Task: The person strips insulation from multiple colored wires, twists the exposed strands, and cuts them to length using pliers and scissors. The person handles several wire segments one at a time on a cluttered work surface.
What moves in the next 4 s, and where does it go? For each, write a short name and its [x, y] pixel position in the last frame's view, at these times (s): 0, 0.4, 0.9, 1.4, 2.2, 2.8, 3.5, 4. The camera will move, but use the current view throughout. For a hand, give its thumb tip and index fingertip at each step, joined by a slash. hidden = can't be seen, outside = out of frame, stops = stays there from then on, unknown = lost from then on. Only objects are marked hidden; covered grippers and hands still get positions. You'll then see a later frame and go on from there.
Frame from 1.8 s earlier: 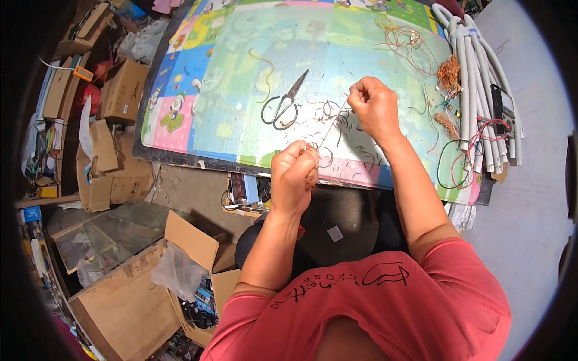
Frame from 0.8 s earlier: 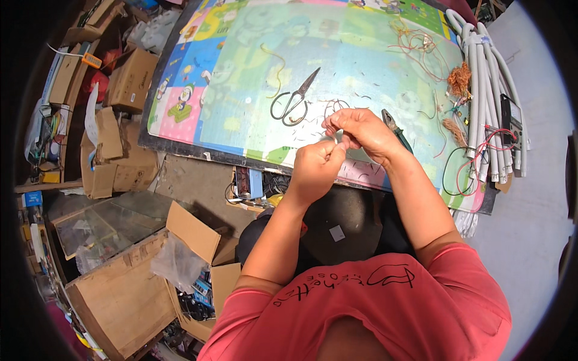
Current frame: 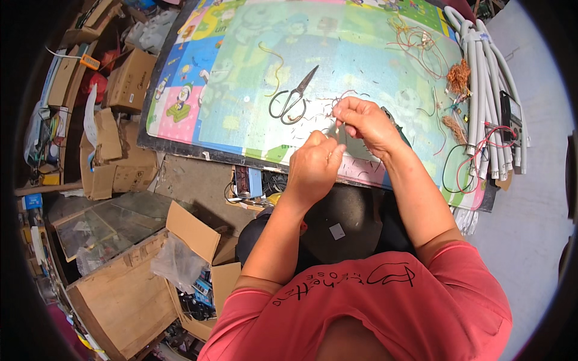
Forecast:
small copper wire wad: hidden [317, 150] [326, 152] [330, 157] [283, 157] [310, 137] [358, 110] [387, 95]
thin dark insulation strip: [337, 128] [313, 120] [331, 127] [342, 122] [352, 114] hidden hidden hidden
left hand: [340, 146]/[334, 152] [295, 115]/[311, 131] [301, 118]/[308, 138] [306, 120]/[313, 141] [258, 120]/[266, 145] [284, 125]/[313, 122] [341, 135]/[344, 126] [306, 120]/[303, 116]
right hand: [334, 112]/[335, 116] [323, 123]/[323, 130] [334, 115]/[336, 122] [351, 97]/[349, 105] [359, 113]/[363, 119] [317, 147]/[317, 128] [345, 131]/[350, 134] [390, 86]/[390, 89]

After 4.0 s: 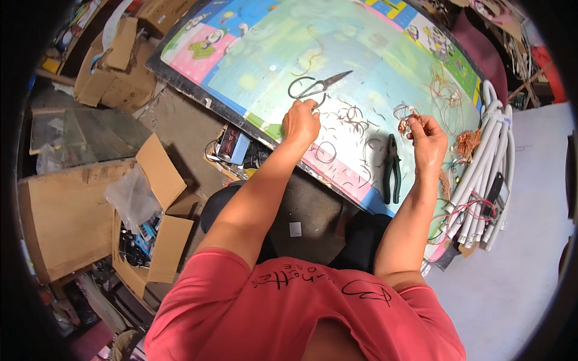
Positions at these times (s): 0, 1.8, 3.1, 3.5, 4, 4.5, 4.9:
small copper wire wad: [406, 125] [396, 128] [365, 116] [355, 151] [358, 114] [344, 114] [358, 152]
left hand: [320, 113]/[318, 108] [380, 114]/[377, 116] [352, 134]/[353, 135] [343, 144]/[339, 147] [357, 129]/[346, 121] [350, 117]/[349, 112] [353, 135]/[359, 141]
right hand: [412, 119]/[410, 122] [388, 124]/[389, 111] [368, 119]/[363, 118] [352, 165]/[346, 161] [363, 125]/[356, 116] [369, 125]/[367, 120] [336, 149]/[343, 121]

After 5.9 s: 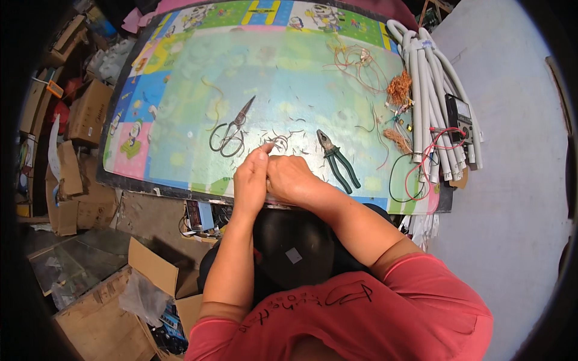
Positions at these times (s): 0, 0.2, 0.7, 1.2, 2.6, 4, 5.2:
small copper wire wad: [268, 167] [264, 166] hidden hidden [343, 109] stops
pile of insulation scraps: [279, 142] [279, 142] [279, 142] [279, 142] [279, 142] [256, 156] [268, 165]
left hand: [263, 152]/[268, 144] [256, 155]/[267, 147] [215, 151]/[234, 146] [186, 160]/[196, 154] [187, 153]/[194, 150] [170, 161]/[178, 156] [199, 158]/[207, 158]
right hand: [267, 175]/[270, 169] [259, 177]/[263, 153] [325, 106]/[316, 117] [352, 103]/[355, 114] [303, 165]/[310, 149] [258, 151]/[260, 146] [371, 121]/[376, 123]

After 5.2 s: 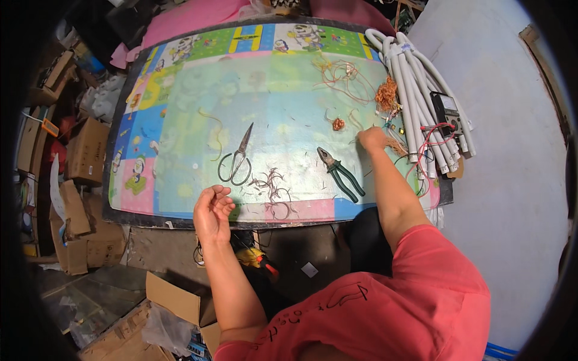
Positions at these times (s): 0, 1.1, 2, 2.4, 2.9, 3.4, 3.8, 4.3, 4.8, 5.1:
tangle of colored wires: [341, 76] [308, 41] [238, 167] [232, 173] [235, 161] [257, 176] [270, 179] stops
white connector with red wire: [350, 69] [300, 33] [238, 144] [245, 138] [238, 109] [238, 149] [244, 148] [267, 156] [280, 140] [302, 124]
left hand: [209, 189]/[216, 189] [219, 191]/[227, 190] [182, 204]/[188, 197] [181, 203]/[187, 195] [211, 180]/[217, 171] [247, 158]/[248, 157] [252, 163]/[245, 166] [266, 169]/[256, 163] [261, 173]/[253, 163] [252, 172]/[242, 161]
right hand: [362, 132]/[367, 133] [328, 8]/[325, 11] [285, 151]/[282, 149] [254, 137]/[262, 122] [253, 110]/[250, 111] [261, 150]/[261, 152] [275, 143]/[279, 135] [277, 135]/[271, 144] [293, 118]/[283, 126] [313, 103]/[302, 112]

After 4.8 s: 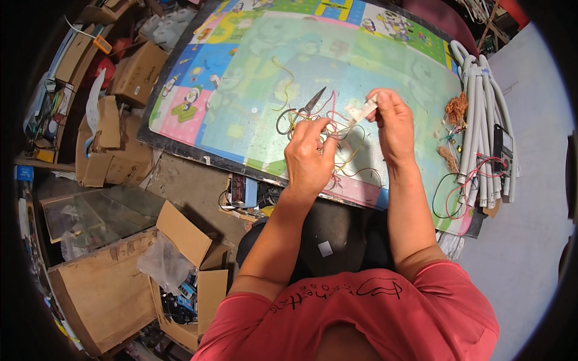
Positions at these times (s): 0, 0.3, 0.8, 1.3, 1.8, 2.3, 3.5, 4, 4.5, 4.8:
green-handled pliers: [392, 161] [392, 161] [392, 161] [392, 161] [392, 161] hidden [391, 156] [397, 151] [379, 168] [375, 165]
tangle of colored wires: [330, 144] [331, 145] [312, 140] [310, 141] [327, 150] [296, 140] stops
white connector with red wire: [362, 110] [387, 103] [441, 97] [494, 130] [407, 98] [347, 117] [352, 131] stops
left hand: [331, 135]/[328, 122] [323, 131]/[317, 116] [323, 139]/[321, 134] [290, 131]/[285, 128] [319, 125]/[310, 113] [337, 127]/[341, 126] [348, 138]/[353, 140] [346, 135]/[350, 137] [351, 135]/[353, 140] [351, 139]/[352, 145]
right hand: [382, 94]/[369, 98] [403, 88]/[390, 91] [445, 97]/[444, 95] [491, 134]/[493, 133] [416, 94]/[410, 93] [358, 111]/[352, 113] [391, 182]/[406, 165] [400, 165]/[399, 172] [388, 197]/[386, 184] [388, 195]/[385, 181]

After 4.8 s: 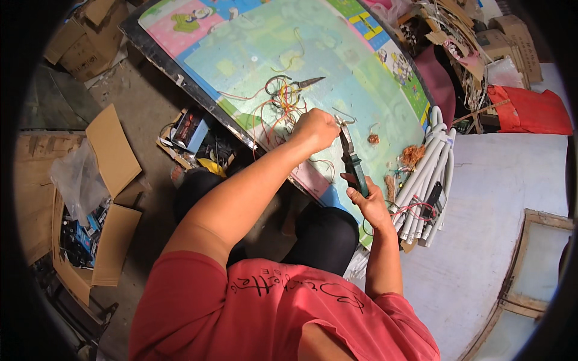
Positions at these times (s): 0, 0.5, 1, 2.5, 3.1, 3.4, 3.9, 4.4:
green-handled pliers: [351, 160] [352, 158] [351, 159] [348, 159] [351, 154] [373, 161] [362, 187] [362, 192]
white connector with red wire: [341, 122] [342, 121] [345, 112] [342, 136] [359, 137] hidden hidden hidden
left hand: [336, 130]/[332, 135] [337, 129]/[330, 131] [338, 119]/[335, 121] [334, 138]/[334, 140] [341, 137]/[343, 137] [345, 130]/[344, 135] [341, 115]/[342, 121] [359, 171]/[359, 173]
right hand: [347, 190]/[346, 178] [348, 189]/[346, 179] [355, 188]/[340, 179] [345, 189]/[343, 186] [338, 178]/[337, 186] [362, 180]/[365, 186] [369, 158]/[376, 153] [353, 204]/[373, 199]

